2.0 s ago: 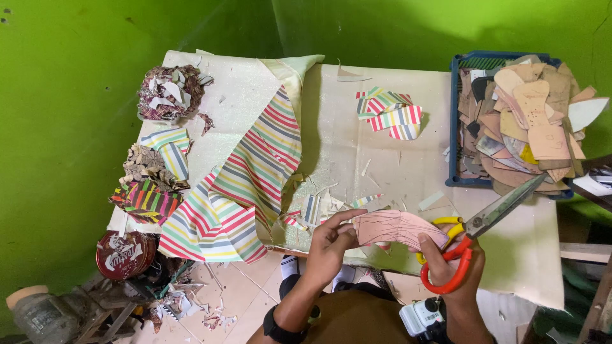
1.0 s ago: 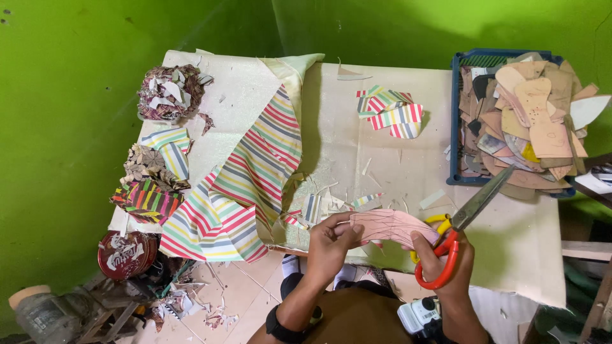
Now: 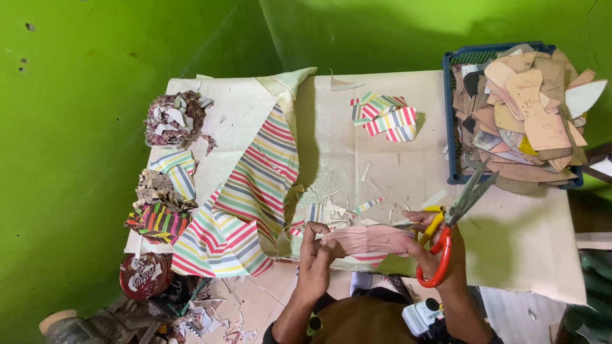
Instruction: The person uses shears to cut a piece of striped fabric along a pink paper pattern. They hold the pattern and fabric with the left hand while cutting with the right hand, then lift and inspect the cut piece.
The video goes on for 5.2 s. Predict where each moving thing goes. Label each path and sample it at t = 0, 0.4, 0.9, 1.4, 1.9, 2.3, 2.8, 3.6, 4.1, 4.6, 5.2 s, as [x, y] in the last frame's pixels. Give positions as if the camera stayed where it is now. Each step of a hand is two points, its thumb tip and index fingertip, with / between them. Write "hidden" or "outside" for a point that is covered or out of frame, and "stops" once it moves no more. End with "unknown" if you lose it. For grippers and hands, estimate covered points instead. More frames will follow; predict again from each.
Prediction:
shears with red and yellow handles: [449, 219] [459, 215] [459, 198] [421, 179] [447, 185] [362, 252] [323, 252] [315, 257] [302, 258] stops
pink paper pattern: [368, 240] [371, 238] [378, 240] [376, 241] [330, 217] [284, 195] [265, 194] [256, 196] [260, 197] [260, 198] [266, 200]
small striped fabric piece: [369, 257] [379, 259] [391, 258] [394, 252] [351, 219] [308, 192] [284, 194] [274, 198] [280, 196] [281, 196] [287, 194]
left hand: [332, 243]/[329, 235] [333, 241]/[330, 232] [346, 255]/[342, 230] [361, 281]/[374, 258] [336, 258]/[338, 229] [300, 231]/[294, 203] [273, 230]/[272, 201] [266, 232]/[265, 202] [267, 234]/[267, 204] [267, 236]/[268, 205] [271, 239]/[273, 209]
right hand: [405, 240]/[419, 222] [410, 241]/[424, 232] [417, 227]/[434, 219] [397, 214]/[409, 204] [415, 206]/[419, 207] [352, 291]/[357, 268] [311, 290]/[321, 267] [320, 269]/[310, 275] [290, 289]/[301, 283] [280, 287]/[294, 280] [281, 287]/[295, 278]

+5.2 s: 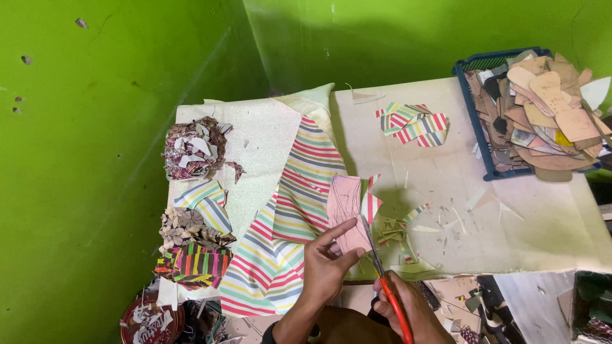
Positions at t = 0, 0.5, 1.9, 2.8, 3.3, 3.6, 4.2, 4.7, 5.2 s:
shears with red and yellow handles: [379, 268] [376, 259] [420, 246] [494, 203] [490, 207] [478, 209] [476, 216] [472, 221] [472, 230]
pink paper pattern: [346, 213] [348, 211] [395, 202] [439, 210] [449, 214] [442, 225] [446, 236] [451, 247] [448, 248]
small striped fabric piece: [370, 204] [371, 201] [416, 189] [461, 199] [471, 203] [460, 212] [461, 218] [461, 226] [461, 229]
left hand: [362, 253]/[355, 222] [367, 249]/[358, 220] [420, 239]/[403, 209] [470, 242]/[450, 216] [469, 240]/[418, 211] [457, 236]/[419, 215] [457, 245]/[445, 228] [461, 244]/[462, 236] [455, 239]/[446, 227]
right hand: [370, 303]/[379, 290] [371, 298]/[381, 278] [430, 283]/[421, 264] [468, 232]/[472, 223] [470, 234]/[479, 224] [465, 241]/[474, 231] [468, 251]/[475, 241] [466, 260]/[467, 247] [466, 266]/[472, 256]

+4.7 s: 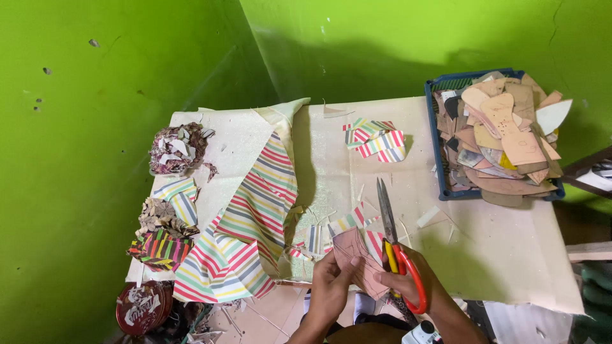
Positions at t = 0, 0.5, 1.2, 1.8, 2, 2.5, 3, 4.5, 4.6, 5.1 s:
shears with red and yellow handles: [391, 239] [385, 247] [381, 249] [389, 247] [391, 249] [405, 291] [404, 293] [386, 284] stops
pink paper pattern: [359, 261] [353, 262] [348, 263] [357, 262] [354, 262] [347, 255] [360, 258] [352, 256] [352, 259] [356, 261]
small striped fabric piece: [372, 242] [368, 245] [364, 248] [371, 246] [370, 245] [360, 236] [374, 239] [366, 236] [367, 237] [370, 240]
left hand: [356, 258]/[363, 251] [349, 252]/[352, 241] [343, 254]/[341, 241] [353, 260]/[353, 242] [351, 258]/[349, 240] [341, 249]/[336, 227] [356, 251]/[351, 230] [347, 252]/[340, 230] [347, 252]/[341, 231] [349, 254]/[345, 234]
right hand: [377, 277]/[385, 264] [371, 282]/[382, 273] [368, 285]/[379, 278] [373, 280]/[385, 272] [375, 284]/[384, 274] [415, 332]/[411, 307] [414, 292]/[400, 308] [397, 329]/[390, 307] [396, 331]/[384, 302] [388, 292]/[391, 310]

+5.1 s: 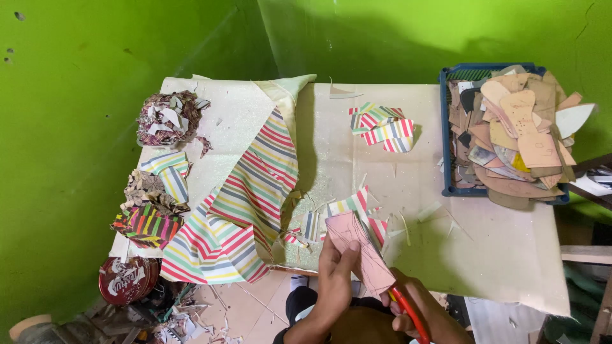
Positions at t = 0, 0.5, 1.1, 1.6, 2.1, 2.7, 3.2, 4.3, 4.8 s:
shears with red and yellow handles: [387, 275] [387, 277] [390, 275] [400, 267] [419, 247] [405, 251] [404, 288] hidden hidden
pink paper pattern: [360, 250] [359, 253] [363, 256] [350, 246] [372, 254] [368, 259] [362, 255] [384, 265] [381, 266]
small striped fabric piece: [376, 230] [373, 229] [350, 211] [336, 201] [358, 211] [360, 219] [350, 210] [371, 217] [367, 219]
left hand: [353, 243]/[349, 222] [354, 244]/[353, 229] [357, 246]/[358, 230] [346, 237]/[347, 221] [369, 248]/[371, 232] [355, 238]/[359, 231] [345, 229]/[349, 223] [369, 239]/[372, 237] [367, 241]/[370, 233]
right hand: [389, 283]/[387, 299] [387, 315]/[384, 292] [387, 311]/[378, 288] [406, 314]/[391, 285] [392, 269]/[401, 257] [387, 274]/[395, 266] [413, 288]/[405, 302] unknown

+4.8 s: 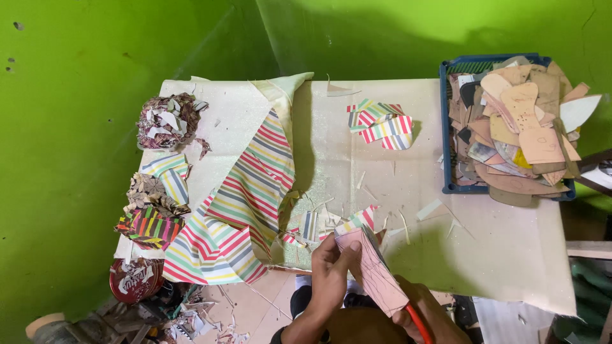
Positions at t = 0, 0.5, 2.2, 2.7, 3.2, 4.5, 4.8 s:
pink paper pattern: [370, 270] [370, 275] [371, 277] [370, 279] [358, 273] [332, 287] [330, 288]
small striped fabric piece: [357, 222] [355, 225] [358, 229] [356, 230] [352, 224] [365, 249] [364, 250]
left hand: [356, 244]/[359, 237] [354, 246]/[360, 239] [358, 248]/[361, 244] [358, 249]/[361, 245] [349, 242]/[352, 234] [348, 261]/[355, 259] [347, 261]/[354, 259]

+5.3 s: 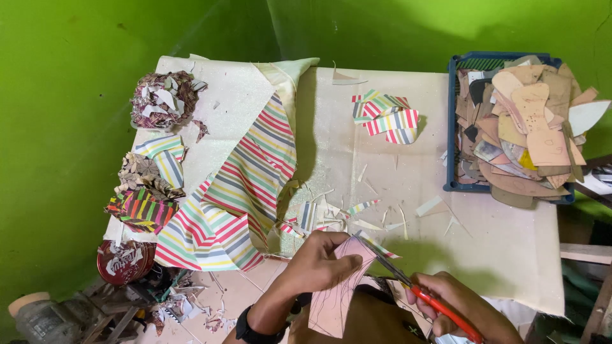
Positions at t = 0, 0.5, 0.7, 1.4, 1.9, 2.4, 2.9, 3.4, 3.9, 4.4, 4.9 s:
shears with red and yellow handles: [406, 282] [401, 282] [400, 281] [385, 281] [378, 258] [364, 226] [363, 211] [350, 212] [352, 221] stops
pink paper pattern: [338, 286] [339, 289] [340, 294] [325, 294] [273, 284] [219, 229] [203, 242] [227, 241] [283, 240] [383, 234] [444, 227]
small striped fabric piece: [374, 247] hidden hidden hidden hidden hidden hidden hidden [277, 200] [369, 227] [426, 192]
left hand: [358, 260]/[364, 256] [361, 266]/[367, 263] [364, 269]/[370, 265] [351, 275]/[357, 270] [293, 262]/[299, 260] [211, 204]/[220, 204] [196, 219]/[206, 213] [230, 223]/[239, 209] [279, 229]/[275, 214] [384, 260]/[380, 228] [419, 207]/[420, 198]
right hand: [414, 317]/[414, 305] [435, 336]/[406, 302] [430, 340]/[399, 301] outside/[384, 302] [349, 292]/[358, 281] [336, 249]/[349, 237] [339, 235]/[348, 221] [323, 239]/[331, 221] [293, 268]/[301, 259] [393, 258]/[387, 258] [452, 249]/[448, 255]

